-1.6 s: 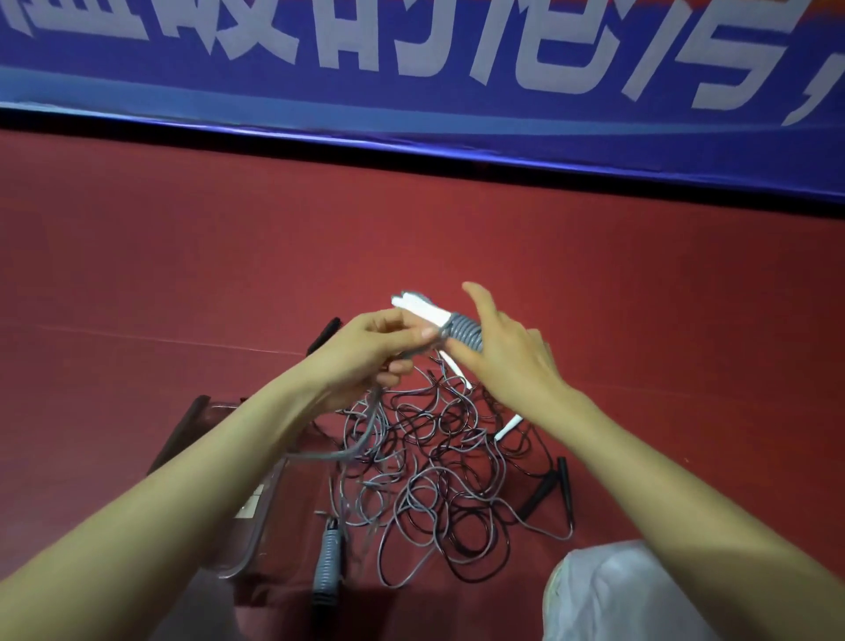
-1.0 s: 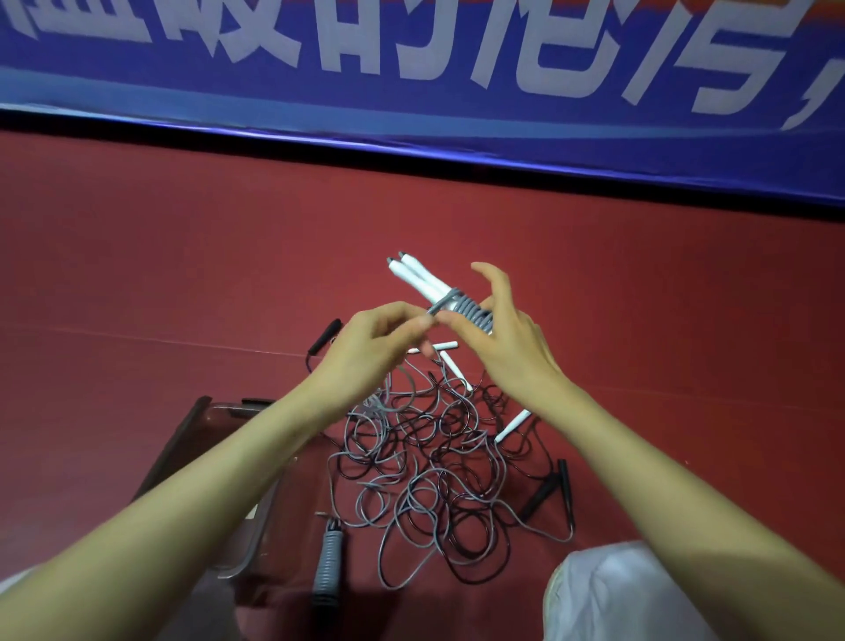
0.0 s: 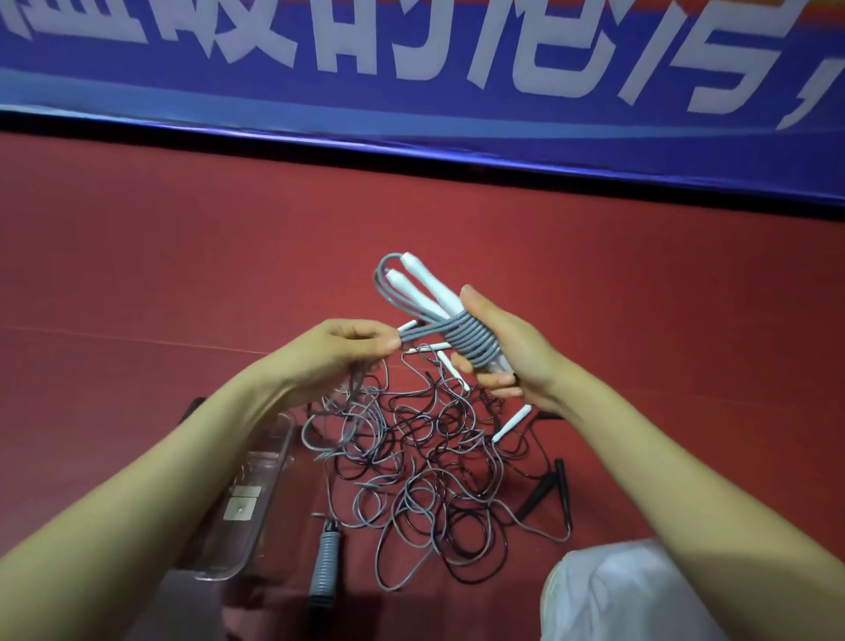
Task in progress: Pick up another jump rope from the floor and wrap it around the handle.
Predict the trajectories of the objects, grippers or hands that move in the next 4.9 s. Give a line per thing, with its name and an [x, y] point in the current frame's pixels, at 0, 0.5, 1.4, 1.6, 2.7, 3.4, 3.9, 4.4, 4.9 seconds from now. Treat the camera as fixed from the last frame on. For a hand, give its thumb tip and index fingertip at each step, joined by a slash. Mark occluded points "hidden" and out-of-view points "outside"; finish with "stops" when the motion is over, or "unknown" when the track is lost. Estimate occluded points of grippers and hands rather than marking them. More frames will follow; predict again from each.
gray jump rope with white handles: [465, 333] [445, 379] [446, 314] [442, 315] [454, 326] [433, 389] [453, 313] [457, 306] [444, 328]
left hand: [414, 352]/[409, 358] [433, 367]/[420, 368] [413, 326]/[412, 337] [419, 334]/[431, 310] [411, 333]/[377, 340] [374, 351]/[373, 350] [421, 339]/[437, 352] [408, 318]/[405, 331] [417, 333]/[422, 296]
right hand: [459, 292]/[433, 327] [421, 394]/[447, 338] [419, 322]/[460, 270] [424, 318]/[443, 292] [450, 285]/[419, 327] [399, 368]/[408, 399] [432, 321]/[462, 276] [434, 309]/[470, 273] [432, 306]/[444, 307]

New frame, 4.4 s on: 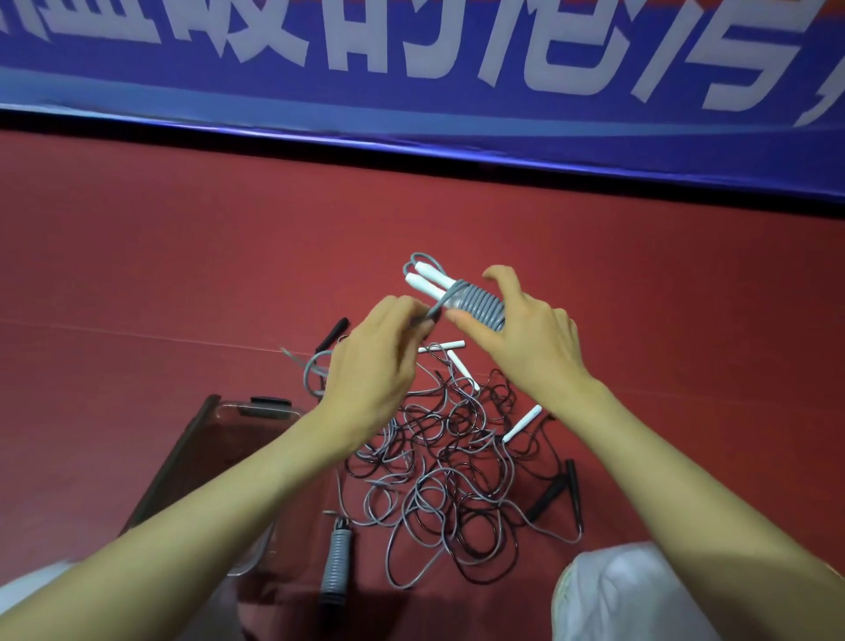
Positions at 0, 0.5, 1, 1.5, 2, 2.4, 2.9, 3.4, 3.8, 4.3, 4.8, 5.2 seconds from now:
gray jump rope with white handles: [475, 305] [462, 328] [470, 344] [461, 372] [467, 342] [467, 334] [465, 322] [452, 366] [467, 349] [471, 339] [454, 403] [461, 350]
left hand: [426, 318]/[423, 331] [435, 333]/[439, 296] [440, 342]/[448, 343] [402, 345]/[416, 346] [438, 341]/[430, 353] [416, 354]/[408, 353] [438, 351]/[443, 352] [439, 374]/[433, 351] [432, 328]/[448, 380] [407, 316]/[369, 360] [390, 365]/[390, 371] [425, 342]/[415, 357]
right hand: [451, 309]/[487, 273] [451, 306]/[461, 307] [458, 300]/[449, 340] [447, 331]/[443, 401] [438, 342]/[479, 317] [435, 338]/[479, 295] [439, 321]/[482, 285] [437, 332]/[451, 354] [451, 311]/[480, 341] [452, 294]/[462, 340] [413, 376]/[458, 426] [422, 356]/[474, 343]

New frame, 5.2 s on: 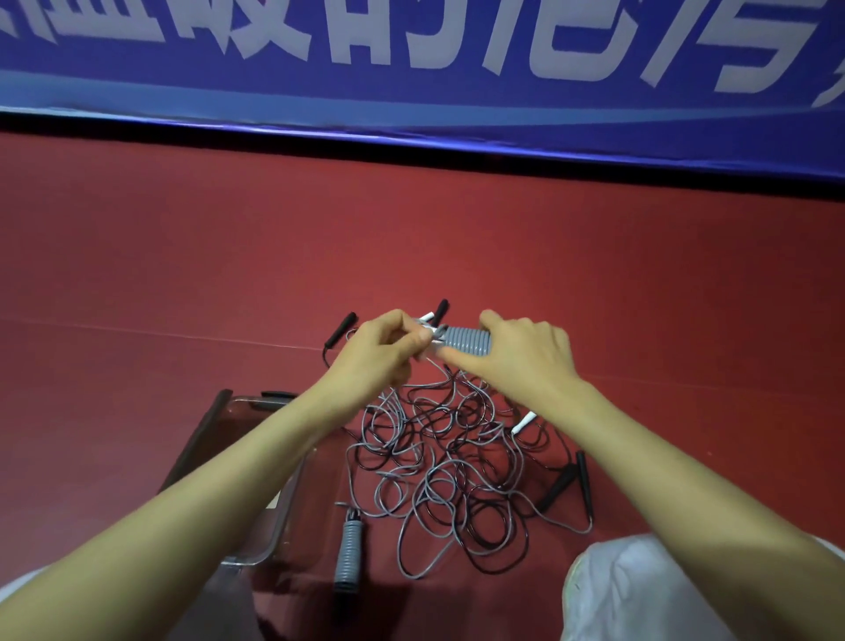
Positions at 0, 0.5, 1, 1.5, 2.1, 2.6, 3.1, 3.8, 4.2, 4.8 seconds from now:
gray jump rope with white handles: [469, 341] [479, 320] [468, 322] [472, 356] [458, 374] [473, 329] [482, 319] [465, 353] [467, 367] [471, 361]
left hand: [432, 333]/[423, 348] [427, 325]/[428, 346] [436, 347]/[436, 341] [449, 346]/[453, 338] [396, 345]/[397, 354] [431, 333]/[441, 334] [423, 319]/[445, 338] [435, 339]/[445, 324] [443, 339]/[449, 342] [412, 356]/[419, 368]
right hand: [430, 347]/[482, 334] [444, 330]/[495, 291] [442, 329]/[483, 303] [439, 317]/[455, 355] [430, 334]/[441, 408] [438, 334]/[493, 313] [447, 324]/[503, 285] [444, 313]/[435, 347] [441, 306]/[436, 359] [435, 307]/[448, 341]

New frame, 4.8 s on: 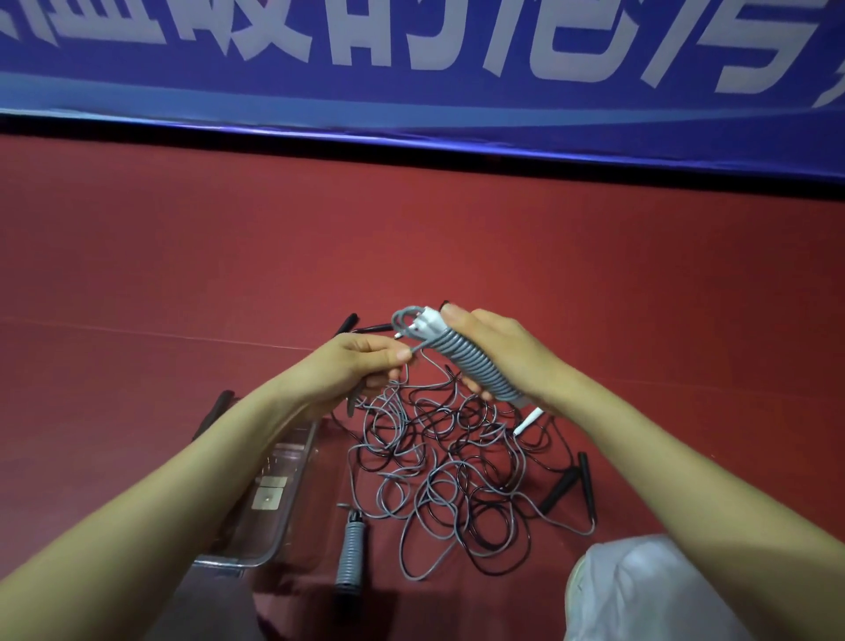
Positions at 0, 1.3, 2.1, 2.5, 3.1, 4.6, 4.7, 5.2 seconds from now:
gray jump rope with white handles: [473, 362] [470, 326] [425, 350] [439, 369] [412, 358] [434, 373] [436, 376] [416, 370]
left hand: [414, 358]/[421, 369] [440, 340]/[432, 339] [411, 310]/[419, 303] [429, 318]/[447, 321] [415, 305]/[429, 309] [451, 330]/[448, 312] [453, 330]/[449, 313] [454, 348]/[450, 320]
right hand: [437, 309]/[449, 343] [450, 320]/[441, 287] [411, 346]/[414, 289] [457, 304]/[457, 307] [464, 297]/[460, 303] [453, 307]/[455, 286] [456, 306]/[460, 286] [463, 316]/[462, 309]

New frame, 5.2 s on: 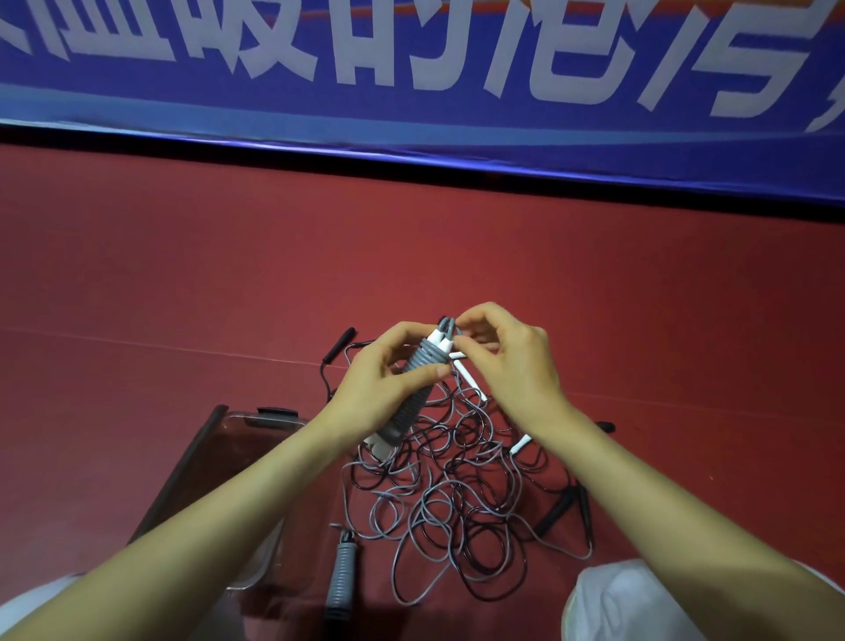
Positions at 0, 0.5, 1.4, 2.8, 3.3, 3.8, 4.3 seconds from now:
gray jump rope with white handles: [411, 391] [402, 404] [414, 368] [434, 418] [437, 407] [440, 415] [419, 485]
left hand: [449, 370]/[445, 341] [442, 381]/[449, 335] [441, 375]/[429, 347] [479, 380]/[481, 353] [445, 356]/[431, 342] [427, 422]/[431, 389] [402, 506]/[406, 459]
right hand: [458, 337]/[457, 330] [447, 363]/[443, 333] [451, 327]/[456, 332] [497, 298]/[498, 310] [452, 348]/[453, 329] [445, 430]/[443, 381] [423, 529]/[421, 436]

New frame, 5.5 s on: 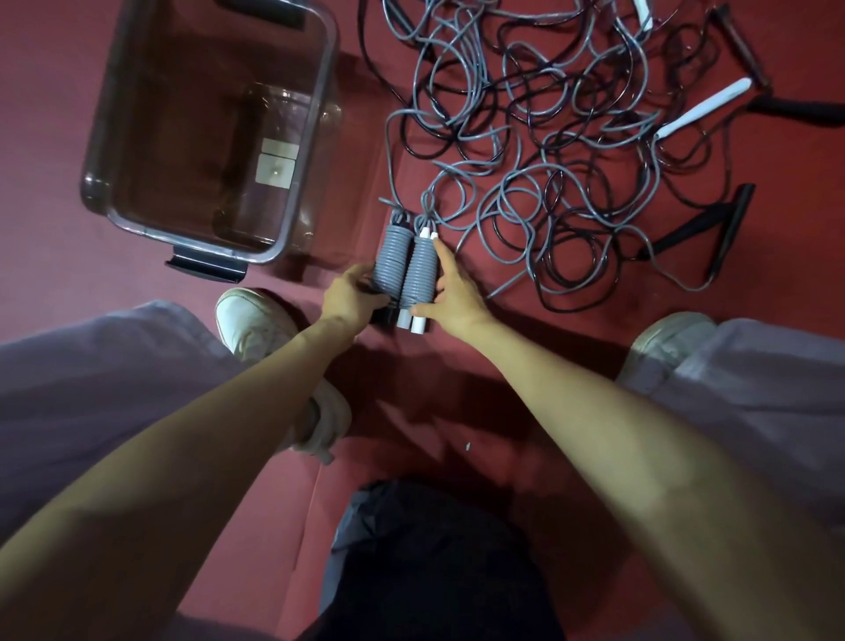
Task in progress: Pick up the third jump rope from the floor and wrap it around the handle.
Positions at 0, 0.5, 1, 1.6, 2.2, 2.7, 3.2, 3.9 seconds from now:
black jump rope: [561, 132] [561, 132] [561, 132] [571, 133] [593, 73] outside outside hidden
left hand: [384, 306]/[375, 273] [410, 266]/[386, 236] [496, 157]/[483, 122] [472, 175]/[477, 159] [540, 146]/[552, 105] unknown
right hand: [412, 316]/[435, 239] [471, 273]/[492, 230] [630, 163]/[647, 129] [560, 137]/[570, 113] [623, 39]/[621, 15] outside unknown

